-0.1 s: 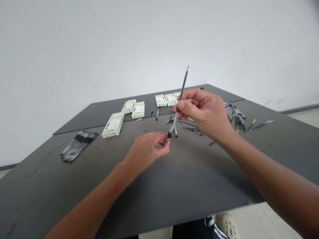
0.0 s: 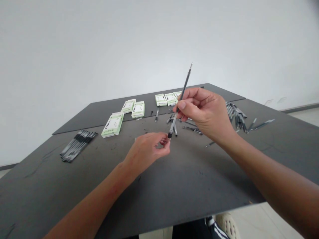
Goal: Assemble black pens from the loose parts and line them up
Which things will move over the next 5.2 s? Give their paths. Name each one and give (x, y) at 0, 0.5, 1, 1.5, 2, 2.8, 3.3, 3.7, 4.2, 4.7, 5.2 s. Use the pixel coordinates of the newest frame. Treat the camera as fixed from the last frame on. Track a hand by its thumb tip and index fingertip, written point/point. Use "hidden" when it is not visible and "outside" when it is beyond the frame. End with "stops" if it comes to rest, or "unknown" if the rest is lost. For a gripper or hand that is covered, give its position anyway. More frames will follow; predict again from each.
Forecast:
clear pen barrel with black grip: (169, 138) (169, 138) (170, 137) (169, 135) (166, 134) (165, 134) (165, 136) (164, 135) stops
black ink refill: (181, 97) (182, 98) (183, 98) (172, 110) hidden hidden hidden hidden hidden hidden hidden
left hand: (165, 143)/(167, 143) (165, 143)/(167, 143) (165, 144)/(168, 144) (165, 143)/(168, 141) (165, 141)/(165, 141) (163, 140)/(163, 141) (162, 140)/(164, 141) (161, 140)/(162, 141) stops
right hand: (173, 101)/(179, 103) (173, 104)/(181, 104) (173, 104)/(181, 105) (166, 118)/(170, 113) (196, 89)/(193, 92) (201, 113)/(202, 113) (192, 111)/(193, 110) (193, 113)/(195, 113) (185, 109)/(184, 109) (184, 112)/(184, 111) (185, 113)/(186, 112)

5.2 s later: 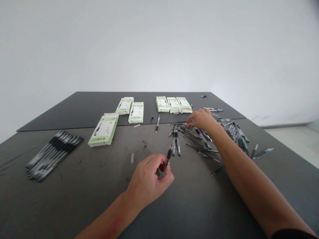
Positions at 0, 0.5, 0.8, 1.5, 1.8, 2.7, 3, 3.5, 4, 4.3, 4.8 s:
clear pen barrel with black grip: (168, 160) (169, 161) (172, 163) (177, 167) (179, 170) (179, 169) (178, 169) (178, 167) (178, 167) (179, 167) (184, 169)
silver pen tip cone: hidden hidden (178, 128) (179, 145) (182, 149) (182, 152) (181, 154) (179, 152) (178, 149) (179, 153) (182, 152)
left hand: (165, 167)/(167, 169) (165, 168)/(167, 170) (168, 171)/(170, 174) (175, 177)/(175, 180) (178, 180)/(177, 184) (177, 180)/(178, 184) (178, 179)/(178, 184) (178, 178)/(180, 181) (177, 178)/(182, 179) (179, 180)/(184, 180) (182, 174)/(189, 177)
right hand: (188, 125)/(188, 124) (187, 123)/(188, 124) (178, 125)/(180, 136) (178, 143)/(171, 142) (180, 143)/(176, 140) (182, 146)/(176, 148) (179, 152)/(178, 154) (182, 149)/(174, 149) (186, 144)/(171, 148) (179, 153)/(172, 152) (180, 153)/(173, 154)

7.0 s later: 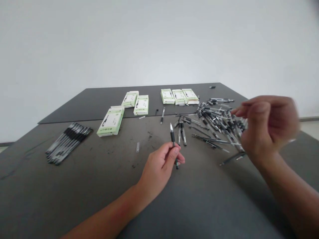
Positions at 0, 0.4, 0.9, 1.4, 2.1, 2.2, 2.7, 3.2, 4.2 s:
clear pen barrel with black grip: (174, 146) (174, 146) (174, 146) (175, 147) (179, 150) (179, 150) (176, 149) (176, 150) (180, 152)
silver pen tip cone: (171, 127) (172, 128) (173, 128) (174, 129) (181, 132) (181, 132) (177, 131) (177, 132) (183, 135)
left hand: (177, 147)/(181, 152) (179, 147)/(181, 152) (178, 147)/(179, 152) (179, 149)/(180, 153) (182, 152)/(184, 157) (182, 152)/(184, 157) (181, 151)/(182, 157) (180, 152)/(182, 157) (183, 155)/(185, 160)
right hand: (246, 116)/(228, 111) (226, 108)/(225, 101) (219, 118)/(219, 117) (215, 119)/(213, 117) (214, 119)/(213, 118) (214, 119)/(213, 118) (222, 120)/(219, 120) (216, 116)/(215, 117) (211, 116)/(211, 115)

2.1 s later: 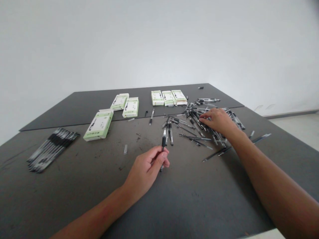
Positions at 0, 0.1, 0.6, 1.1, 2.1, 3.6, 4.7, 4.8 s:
silver pen tip cone: (165, 133) (165, 133) (162, 132) (162, 133) (168, 136) (171, 137) stops
left hand: (165, 152)/(168, 157) (166, 152)/(168, 157) (164, 151)/(167, 156) (164, 152)/(167, 157) (167, 155)/(169, 160) (168, 157)/(171, 163) stops
right hand: (200, 119)/(200, 118) (201, 119)/(200, 118) (207, 119)/(206, 119) (202, 116)/(201, 117) (197, 116)/(198, 114) (197, 116)/(196, 116) (174, 125)/(167, 120) (173, 125)/(167, 120)

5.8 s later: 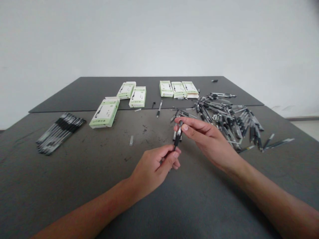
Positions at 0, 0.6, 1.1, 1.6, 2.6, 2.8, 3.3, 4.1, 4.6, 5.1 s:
clear pen barrel with black grip: (175, 147) (174, 147) (174, 148) (141, 119) (68, 141) (72, 138) hidden hidden hidden hidden
clear pen cap with black clip: (180, 129) (177, 129) (176, 130) (139, 100) (79, 130) (80, 130) (79, 130) hidden hidden hidden
left hand: (177, 153)/(180, 159) (176, 152)/(180, 158) (176, 151)/(179, 160) (145, 123)/(150, 124) (72, 145)/(68, 139) (73, 144)/(68, 137) (75, 140)/(70, 132) (155, 136)/(155, 134) (158, 116)/(154, 115) (162, 110)/(158, 105)
right hand: (183, 126)/(175, 120) (180, 132)/(171, 120) (179, 133)/(169, 123) (197, 123)/(193, 103) (185, 132)/(176, 121) (184, 134)/(174, 126) (183, 134)/(175, 133) (193, 121)/(192, 118) (197, 119)/(195, 116) (201, 117)/(199, 118)

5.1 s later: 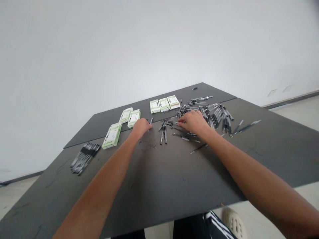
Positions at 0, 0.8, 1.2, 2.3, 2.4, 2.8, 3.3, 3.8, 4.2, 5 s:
clear pen barrel with black grip: (151, 122) (145, 131) (141, 130) (157, 145) (158, 144) (158, 145) (157, 145) (158, 146) (158, 145) (155, 144)
black ink refill: hidden (179, 127) (166, 119) (161, 118) (162, 118) (164, 117) (163, 117) (163, 117) (163, 118) (158, 132)
left hand: (152, 124)/(150, 121) (146, 131)/(146, 126) (144, 134)/(147, 130) (158, 147)/(159, 148) (158, 147)/(159, 148) (158, 148)/(159, 149) (157, 147)/(158, 147) (158, 149)/(159, 148) (158, 149)/(158, 149) (156, 146)/(154, 147)
right hand: (179, 122)/(180, 123) (181, 128)/(182, 130) (171, 119)/(170, 118) (158, 118)/(163, 116) (160, 115)/(165, 114) (160, 113)/(164, 113) (160, 113)/(165, 113) (159, 114)/(164, 113) (159, 114)/(166, 115) (158, 122)/(156, 117)

